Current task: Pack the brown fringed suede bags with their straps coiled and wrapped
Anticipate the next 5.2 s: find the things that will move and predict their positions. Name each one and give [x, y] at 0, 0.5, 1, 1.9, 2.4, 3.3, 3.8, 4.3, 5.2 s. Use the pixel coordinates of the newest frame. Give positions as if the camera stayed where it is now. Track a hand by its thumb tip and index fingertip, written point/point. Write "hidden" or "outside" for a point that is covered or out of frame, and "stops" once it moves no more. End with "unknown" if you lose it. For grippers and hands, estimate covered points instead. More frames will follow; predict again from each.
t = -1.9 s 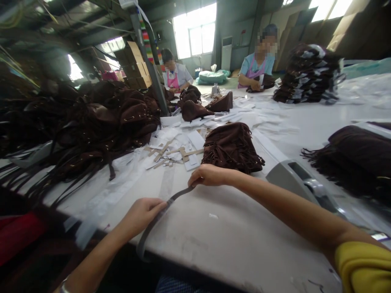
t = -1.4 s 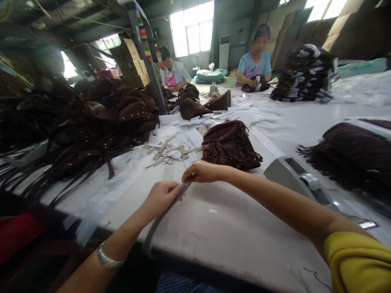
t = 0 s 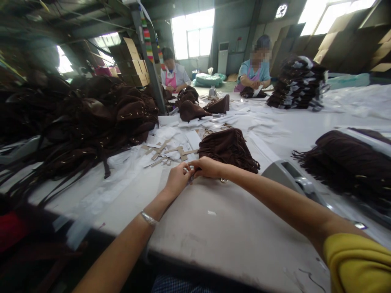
strap in clear plastic sleeve: [148, 244] [152, 226] [157, 226] [169, 220] [168, 226] [150, 188] [168, 216] [140, 208] [135, 215]
left hand: [194, 169]/[192, 171] [191, 180]/[189, 190] [191, 168]/[191, 174] [197, 174]/[193, 183] [176, 218]/[179, 231] [129, 147]/[134, 149] [173, 188]/[168, 164] [196, 219]/[207, 208] [243, 258]/[246, 241]
right hand: [195, 176]/[187, 170] [194, 178]/[187, 175] [194, 179]/[190, 175] [196, 176]/[189, 175] [195, 177]/[193, 177] [234, 288]/[227, 283] [244, 247]/[243, 249] [284, 271]/[265, 237] [281, 265]/[270, 257]

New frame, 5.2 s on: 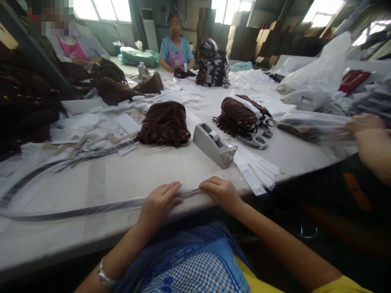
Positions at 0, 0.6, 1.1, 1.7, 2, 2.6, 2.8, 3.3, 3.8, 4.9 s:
strap in clear plastic sleeve: [37, 216] [41, 215] [32, 220] [22, 236] [28, 226] [31, 218] [33, 216] [32, 219] [37, 212] [54, 212]
left hand: [181, 198]/[182, 187] [182, 199]/[187, 193] [190, 204]/[194, 195] [162, 204]/[169, 198] [170, 204]/[178, 201] [170, 199]/[179, 195] [174, 196]/[179, 194] [177, 194]/[176, 193] [173, 190]/[177, 190] [171, 193]/[174, 186]
right hand: [203, 188]/[198, 188] [205, 187]/[199, 184] [193, 189]/[194, 191] [180, 191]/[178, 195] [180, 189]/[177, 192] [180, 189]/[179, 192] [178, 190]/[175, 190] [183, 197]/[182, 196] [184, 193]/[178, 188] [182, 193]/[177, 190]

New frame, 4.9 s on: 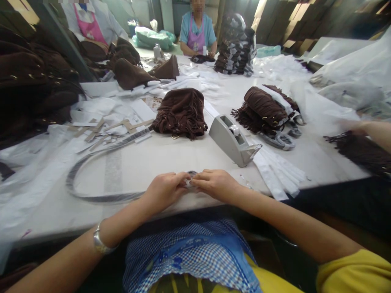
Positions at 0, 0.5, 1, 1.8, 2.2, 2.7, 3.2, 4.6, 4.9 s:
strap in clear plastic sleeve: [76, 194] [80, 201] [91, 196] [111, 192] [186, 184] [189, 183] [190, 181] [195, 177] [193, 177]
left hand: [185, 188]/[189, 181] [187, 188]/[191, 181] [183, 185]/[187, 180] [182, 192]/[189, 185] [183, 192]/[190, 181] [185, 195]/[190, 185] [187, 193]/[191, 182] [184, 178]/[192, 178] [188, 189]/[193, 183]
right hand: [197, 189]/[192, 185] [196, 189]/[189, 184] [198, 185]/[194, 184] [199, 188]/[192, 190] [196, 190]/[194, 191] [197, 188]/[193, 190] [196, 190]/[197, 190] [206, 180]/[196, 180] [200, 189]/[193, 186]

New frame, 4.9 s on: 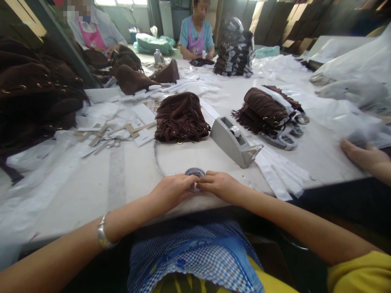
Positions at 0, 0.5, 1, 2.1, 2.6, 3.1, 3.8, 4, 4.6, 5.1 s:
strap in clear plastic sleeve: [195, 178] [194, 181] [187, 178] [159, 182] [143, 182] [144, 177] [140, 173] [139, 172] [146, 176] [152, 177]
small cardboard strip: hidden hidden hidden hidden hidden hidden [101, 125] [136, 144] [154, 176] [160, 175]
left hand: [190, 190]/[195, 184] [193, 194]/[192, 189] [187, 191]/[186, 182] [147, 191]/[160, 186] [139, 185]/[145, 176] [142, 188]/[148, 179] [136, 183]/[146, 173] [137, 180]/[144, 171] [144, 183]/[140, 176] [151, 183]/[146, 175]
right hand: [202, 190]/[196, 187] [202, 192]/[199, 190] [196, 188]/[190, 185] [161, 196]/[159, 192] [146, 202]/[145, 200] [114, 122]/[114, 124] [106, 126]/[114, 129] [142, 147]/[147, 149] [157, 177]/[155, 178] [154, 179]/[154, 184]

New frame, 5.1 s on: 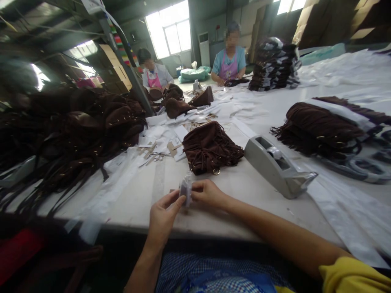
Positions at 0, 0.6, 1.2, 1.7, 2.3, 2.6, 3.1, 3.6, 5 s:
small cardboard strip: [192, 191] [174, 190] [169, 194] [180, 200] [179, 199] [175, 205] [178, 198] [181, 192] [184, 195]
left hand: [184, 197]/[180, 189] [181, 197]/[169, 190] [179, 198]/[174, 191] [181, 201]/[177, 196] [178, 200]/[179, 195] [177, 202]/[178, 194] [181, 206]/[179, 191] [182, 195]/[181, 191] [186, 197]/[180, 191]
right hand: [186, 194]/[186, 198] [187, 198]/[183, 200] [186, 199]/[182, 195] [181, 199]/[187, 199] [181, 198]/[188, 199] [180, 198]/[187, 199] [181, 196]/[185, 199] [182, 194]/[183, 196] [320, 188]/[318, 188]

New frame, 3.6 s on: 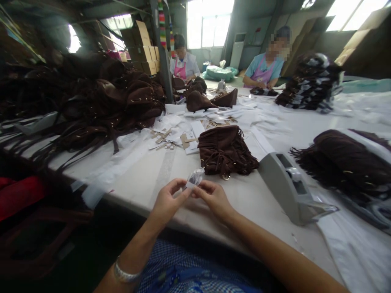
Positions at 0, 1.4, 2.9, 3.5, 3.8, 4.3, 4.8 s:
strap in clear plastic sleeve: [195, 179] [194, 183] [194, 185] [195, 186] [195, 186] [196, 187] [181, 185]
small cardboard strip: [191, 186] [190, 189] [194, 193] [194, 194] [193, 194] [193, 193] [178, 179]
left hand: [191, 188]/[191, 184] [192, 191]/[186, 184] [194, 198]/[191, 191] [193, 197]/[191, 190] [193, 197]/[192, 190] [195, 197]/[189, 187] [177, 178]/[177, 173]
right hand: [193, 188]/[192, 189] [342, 225]/[337, 224] [199, 195]/[198, 199] [198, 194]/[194, 193] [199, 195]/[195, 193] [196, 191]/[198, 189] [243, 178]/[240, 176]

